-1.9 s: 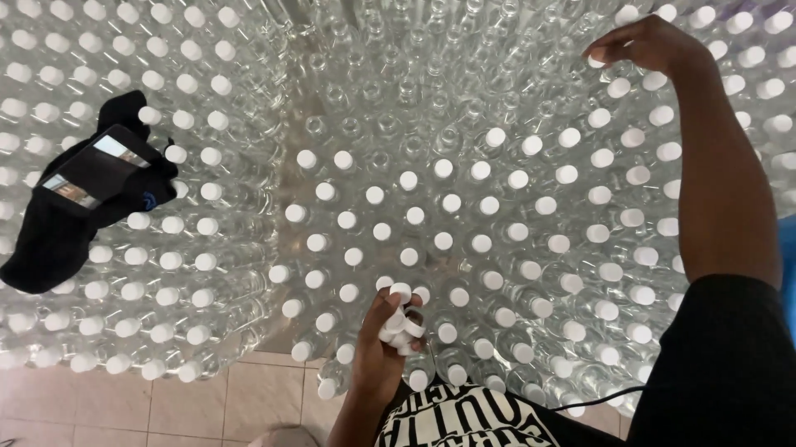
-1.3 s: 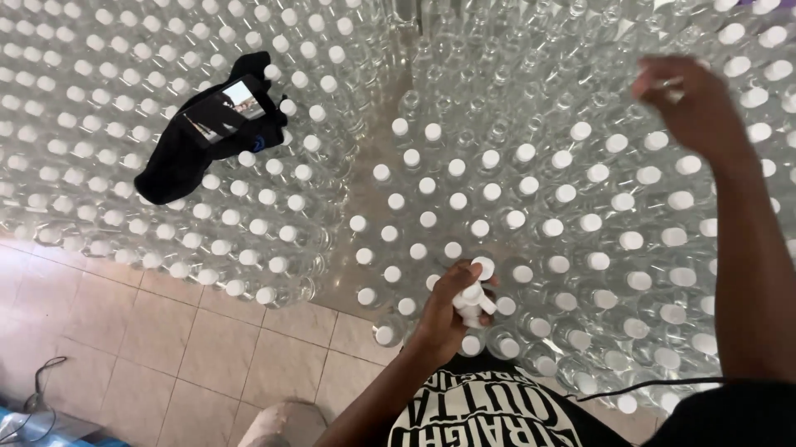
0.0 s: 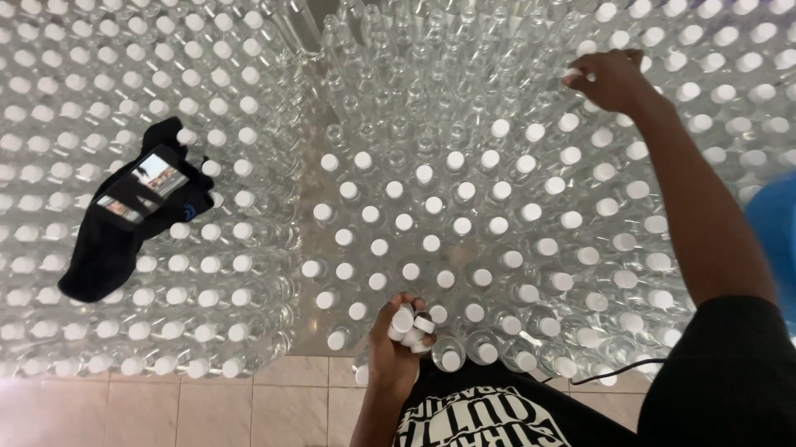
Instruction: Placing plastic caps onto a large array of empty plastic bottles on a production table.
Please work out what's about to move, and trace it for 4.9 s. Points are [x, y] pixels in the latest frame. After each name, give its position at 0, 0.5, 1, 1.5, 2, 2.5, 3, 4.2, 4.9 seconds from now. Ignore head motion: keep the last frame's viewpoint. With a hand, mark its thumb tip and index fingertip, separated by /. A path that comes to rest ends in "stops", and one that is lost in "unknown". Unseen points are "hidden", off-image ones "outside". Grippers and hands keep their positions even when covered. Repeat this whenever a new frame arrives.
handful of white plastic caps: [412, 328] [428, 317] [433, 327] [417, 322] [422, 322] [382, 333] [386, 336] [399, 321] [419, 350]
white plastic cap: [572, 77] [572, 82] [574, 84] [559, 92] stops
white plastic cap: hidden hidden hidden hidden [404, 324] [556, 121] [544, 101] [544, 102] [519, 138]
left hand: [398, 298]/[408, 303] [416, 285]/[426, 290] [422, 291]/[431, 301] [403, 288]/[412, 299] [403, 286]/[418, 299] [366, 306]/[370, 316] [363, 310]/[370, 316] [380, 290]/[387, 299] [408, 307]/[422, 316]
right hand: [565, 74]/[569, 70] [568, 79]/[566, 77] [568, 79]/[565, 76] [433, 302]/[418, 267] [431, 316]/[424, 287] [555, 122]/[568, 108] [542, 105]/[544, 82] [544, 97]/[552, 96] [424, 323]/[418, 299]

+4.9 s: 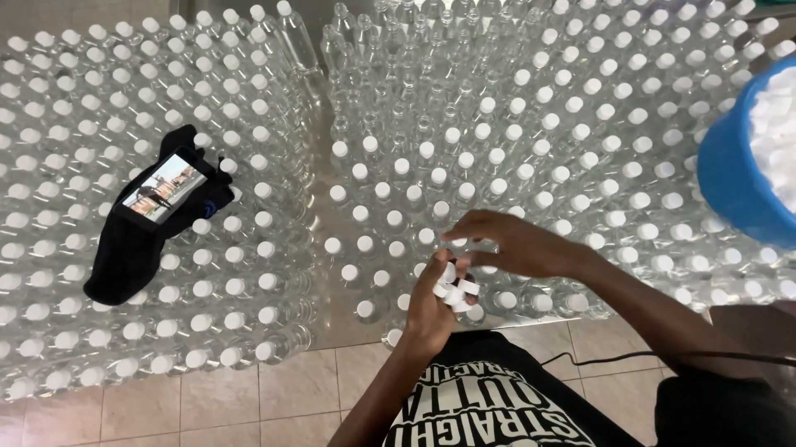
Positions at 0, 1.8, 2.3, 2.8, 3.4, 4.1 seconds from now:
handful of white plastic caps: [455, 289] [433, 245] [445, 236] [455, 253] [458, 289] [431, 276]
white plastic cap: hidden hidden hidden [440, 234] [439, 246] [496, 123]
left hand: [441, 250]/[453, 261] [416, 225]/[420, 235] [427, 221]/[430, 228] [437, 228]/[451, 219] [426, 239]/[466, 224] [399, 245]/[425, 254]

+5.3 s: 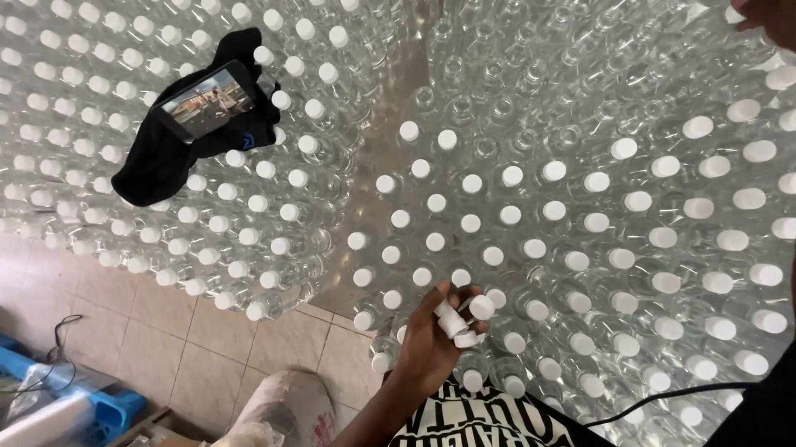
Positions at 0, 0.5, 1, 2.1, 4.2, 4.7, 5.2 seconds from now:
handful of white plastic caps: [463, 320] [466, 314] [454, 330] [443, 307] [412, 315] [443, 341] hidden
clear bottle with white cap: hidden hidden hidden hidden [493, 361] [493, 361] [474, 370]
left hand: [443, 281]/[450, 309] [449, 279]/[454, 305] [439, 292]/[442, 317] [450, 269]/[446, 291] [406, 281]/[421, 288] [460, 335]/[463, 336] [483, 405]/[482, 370]

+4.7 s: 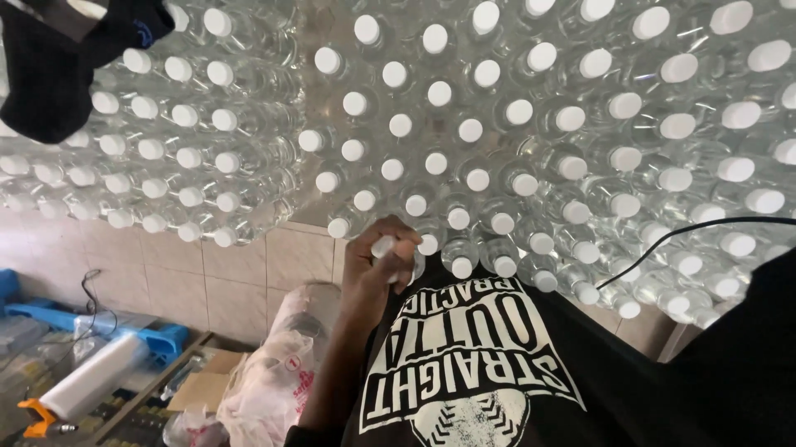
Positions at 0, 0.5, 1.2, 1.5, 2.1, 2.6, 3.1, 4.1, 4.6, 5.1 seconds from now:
handful of white plastic caps: [389, 251] hidden hidden hidden hidden hidden hidden [392, 248] [399, 232] [405, 246]
white plastic cap: hidden hidden hidden hidden [450, 262] [547, 356] [606, 352] outside outside hidden
clear bottle with white cap: [461, 262] [443, 271] [438, 302] [427, 364] [412, 350] [438, 267] [442, 239] [447, 268] stops
left hand: [406, 242]/[413, 242] [454, 302]/[450, 270] [431, 314]/[434, 302] [427, 387]/[417, 360] [419, 370]/[404, 342] [447, 283]/[433, 266] [419, 245]/[442, 244] [413, 245]/[414, 221] [420, 228]/[424, 207] [418, 236]/[398, 170]

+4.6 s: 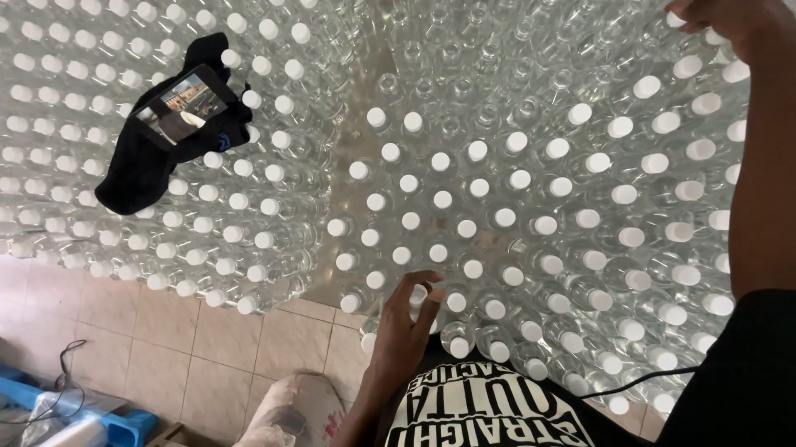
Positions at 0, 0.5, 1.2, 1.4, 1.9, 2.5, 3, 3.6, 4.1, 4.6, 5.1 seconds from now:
handful of white plastic caps: [419, 297] [424, 308] [423, 356] [436, 342] [381, 328] [397, 314] [413, 301] [414, 271] hidden hidden hidden
white plastic cap: hidden [417, 302] [414, 365] [425, 339] [646, 53] [642, 42] [643, 46] [625, 57] stops
white plastic cap: hidden hidden hidden hidden hidden hidden hidden [419, 262] [514, 211] [608, 67] [606, 66]
white plastic cap: hidden hidden hidden hidden hidden hidden hidden hidden [395, 275] [389, 295] [399, 291]
left hand: [438, 292]/[440, 278] [437, 298]/[421, 246] [453, 351]/[449, 262] [450, 324]/[442, 256] [381, 301]/[397, 273] [395, 304]/[396, 267] [408, 297]/[411, 260] [417, 261]/[413, 243] [408, 274]/[401, 262] [394, 295]/[391, 276] [406, 290]/[399, 275]

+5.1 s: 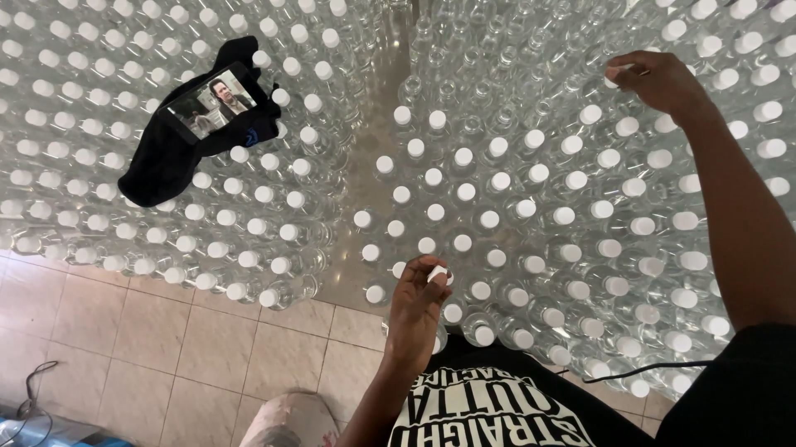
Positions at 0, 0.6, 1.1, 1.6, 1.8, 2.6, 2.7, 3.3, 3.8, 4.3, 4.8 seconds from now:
white plastic cap: [438, 276] [441, 254] [456, 269] [484, 258] [528, 142] [546, 104] [545, 105] [547, 102] [545, 118] hidden hidden
left hand: [440, 277]/[432, 264] [443, 263]/[434, 248] [446, 273]/[444, 247] [463, 275]/[459, 237] [453, 276]/[456, 240] [436, 279]/[444, 263] [436, 279]/[445, 263] [362, 312]/[377, 293] [158, 374]/[140, 388] [399, 326]/[383, 291] outside
right hand: [612, 74]/[609, 69] [610, 75]/[607, 74] [543, 175]/[529, 150] [489, 263]/[470, 235] [521, 161]/[519, 131] [549, 112]/[539, 102] [554, 117]/[539, 103] [543, 102]/[543, 100] [593, 216]/[597, 199] outside outside

